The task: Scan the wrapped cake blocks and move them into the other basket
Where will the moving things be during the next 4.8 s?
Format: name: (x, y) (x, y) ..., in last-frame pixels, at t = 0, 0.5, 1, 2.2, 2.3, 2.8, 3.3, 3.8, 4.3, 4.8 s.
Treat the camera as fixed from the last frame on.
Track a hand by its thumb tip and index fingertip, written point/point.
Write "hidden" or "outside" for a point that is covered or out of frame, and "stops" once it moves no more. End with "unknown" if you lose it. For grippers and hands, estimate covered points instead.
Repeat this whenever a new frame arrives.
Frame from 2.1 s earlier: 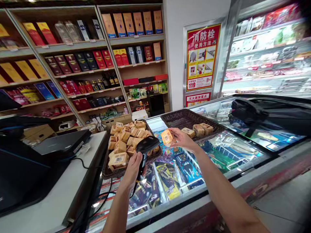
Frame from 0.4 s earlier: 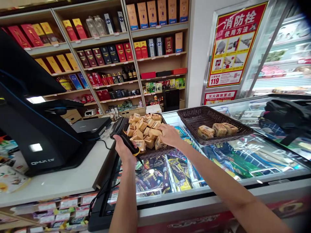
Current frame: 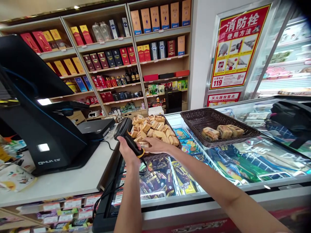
black handheld barcode scanner: (127, 134) (146, 132) (170, 138) (141, 133) (142, 133) (152, 133) (168, 138) (160, 134) (152, 133) (155, 134)
wrapped cake block: (143, 145) (180, 128) (191, 127) (214, 123) stops
wrapped cake block: hidden hidden hidden (159, 134) (158, 134) (179, 129) (182, 131) (204, 124) stops
wrapped cake block: hidden hidden hidden hidden hidden hidden hidden hidden (164, 139) (187, 129)
left hand: (119, 136)/(132, 135) (142, 132)/(151, 135) (169, 140)/(166, 149) (136, 134)/(145, 137) (138, 133)/(147, 137) (148, 134)/(155, 137) (167, 139)/(165, 148) (157, 136)/(159, 143) (147, 134)/(156, 139) (150, 134)/(159, 137)
right hand: (142, 151)/(140, 143) (181, 136)/(182, 125) (192, 135)/(194, 124) (161, 135)/(161, 130) (158, 139)/(155, 131) (181, 136)/(184, 126) (185, 137)/(189, 128) (202, 124)/(211, 119) (164, 147)/(161, 137) (188, 135)/(195, 128)

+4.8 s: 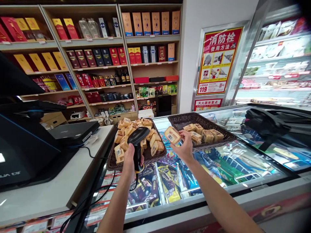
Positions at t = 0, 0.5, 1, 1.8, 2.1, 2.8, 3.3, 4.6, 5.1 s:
black handheld barcode scanner: (138, 142) (152, 147) (150, 145) (114, 142) (99, 150) (119, 142) (152, 147) (121, 142) (105, 144)
wrapped cake block: (173, 135) (171, 135) (179, 131) (197, 128) stops
wrapped cake block: hidden hidden hidden hidden (138, 136) (162, 130) (172, 140) (183, 124) (183, 124)
left hand: (131, 143)/(142, 145) (150, 149)/(152, 151) (148, 147)/(150, 152) (112, 144)/(117, 149) (95, 153)/(105, 152) (118, 146)/(126, 147) (146, 149)/(151, 157) (111, 143)/(125, 144) (94, 150)/(112, 145)
right hand: (173, 141)/(179, 134) (173, 142)/(179, 135) (180, 134)/(186, 129) (159, 141)/(158, 137) (136, 134)/(134, 127) (155, 137)/(165, 124) (173, 151)/(174, 132) (181, 136)/(176, 131) (121, 154)/(118, 148)

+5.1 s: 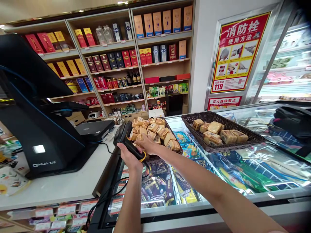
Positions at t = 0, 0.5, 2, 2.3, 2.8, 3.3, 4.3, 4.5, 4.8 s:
black handheld barcode scanner: (125, 138) (140, 136) (158, 137) (131, 138) (138, 138) (155, 134) (167, 145) (165, 144) (162, 142)
wrapped cake block: (140, 138) (169, 133) (203, 128) (202, 129) (202, 129) (202, 129) (202, 129) (202, 129) hidden
wrapped cake block: hidden hidden hidden (154, 147) (156, 140) (192, 130) (188, 134) (187, 132) (217, 124)
left hand: (118, 143)/(131, 140) (135, 139)/(145, 143) (152, 139)/(161, 143) (124, 140)/(136, 141) (131, 140)/(143, 144) (149, 136)/(158, 139) (160, 144)/(171, 152) (159, 143)/(170, 150) (154, 141)/(165, 145)
right hand: (137, 149)/(134, 144) (171, 138)/(173, 134) (199, 135)/(201, 126) (170, 142)/(168, 140) (158, 143)/(158, 137) (189, 133)/(195, 129) (195, 139)/(188, 126) (189, 138)/(191, 124) (208, 130)/(214, 120)

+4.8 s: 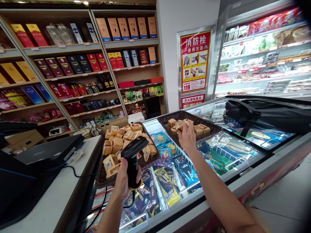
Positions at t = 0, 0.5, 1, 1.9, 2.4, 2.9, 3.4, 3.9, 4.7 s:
black handheld barcode scanner: (134, 155) (77, 163) (84, 159) (140, 155) (131, 153) (94, 157) (90, 159) (127, 154) (136, 155)
wrapped cake block: hidden (117, 172) (126, 153) (161, 137) (199, 117) (191, 120) stops
wrapped cake block: hidden hidden hidden hidden hidden hidden (127, 147) (159, 138) (169, 132)
left hand: (123, 156)/(139, 157) (63, 168)/(84, 166) (72, 167)/(92, 164) (136, 160)/(142, 163) (125, 157)/(135, 161) (85, 165)/(104, 161) (83, 168)/(101, 163) (118, 157)/(134, 159) (129, 156)/(140, 160)
right hand: (179, 131)/(183, 121) (130, 158)/(128, 154) (124, 153)/(127, 150) (162, 145)/(164, 133) (193, 119)/(199, 116) (156, 132)/(155, 129) (125, 152)/(126, 143) (162, 145)/(163, 135) (170, 137)/(174, 129)

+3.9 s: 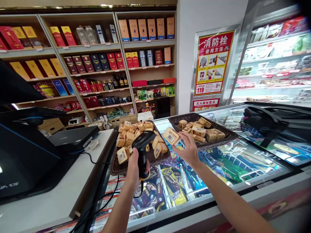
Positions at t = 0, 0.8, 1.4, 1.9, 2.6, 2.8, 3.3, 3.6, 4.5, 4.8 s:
black handheld barcode scanner: (142, 146) (150, 148) (123, 143) (90, 155) (122, 146) (141, 147) (155, 151) (157, 153) (122, 130) (126, 128)
wrapped cake block: (171, 136) (181, 132) (211, 134) stops
wrapped cake block: (123, 155) (123, 155) (123, 156) (123, 157) (173, 136) (182, 134) (180, 136) (179, 138) (196, 122) (196, 122)
left hand: (136, 148)/(147, 152) (145, 148)/(152, 154) (119, 146)/(126, 148) (90, 160)/(106, 152) (118, 155)/(130, 152) (133, 152)/(147, 151) (150, 154)/(158, 157) (152, 154)/(160, 159) (117, 126)/(125, 134) (121, 125)/(129, 136)
right hand: (175, 143)/(177, 133) (183, 137)/(188, 129) (195, 132)/(197, 127) (127, 164)/(122, 152) (172, 142)/(176, 128) (182, 138)/(185, 126) (185, 141)/(181, 128) (184, 142)/(181, 129) (167, 127)/(170, 122) (146, 139)/(148, 133)

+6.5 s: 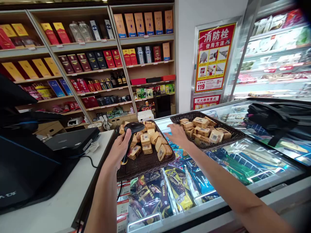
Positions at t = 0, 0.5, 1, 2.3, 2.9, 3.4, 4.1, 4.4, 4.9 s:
black handheld barcode scanner: (132, 132) (125, 131) (143, 130) (156, 134) (126, 133) (137, 133) (162, 139) (158, 138) (145, 134)
wrapped cake block: (145, 138) (142, 140) (190, 129) (195, 125) (191, 131) (191, 131) hidden hidden hidden
wrapped cake block: (147, 149) (147, 149) (147, 149) hidden (147, 147) (160, 138) (190, 132) (205, 124) (196, 127)
left hand: (134, 128)/(133, 141) (125, 128)/(128, 139) (138, 126)/(144, 138) (153, 130)/(150, 145) (119, 127)/(127, 141) (131, 128)/(136, 143) (160, 137)/(154, 150) (156, 135)/(149, 151) (143, 131)/(140, 148)
right hand: (166, 132)/(167, 127) (143, 143)/(144, 137) (185, 138)/(192, 128) (190, 129)/(192, 122) (148, 153)/(145, 146) (157, 146)/(162, 129) (191, 136)/(187, 123) (197, 126)/(208, 119) (198, 129)/(198, 126)

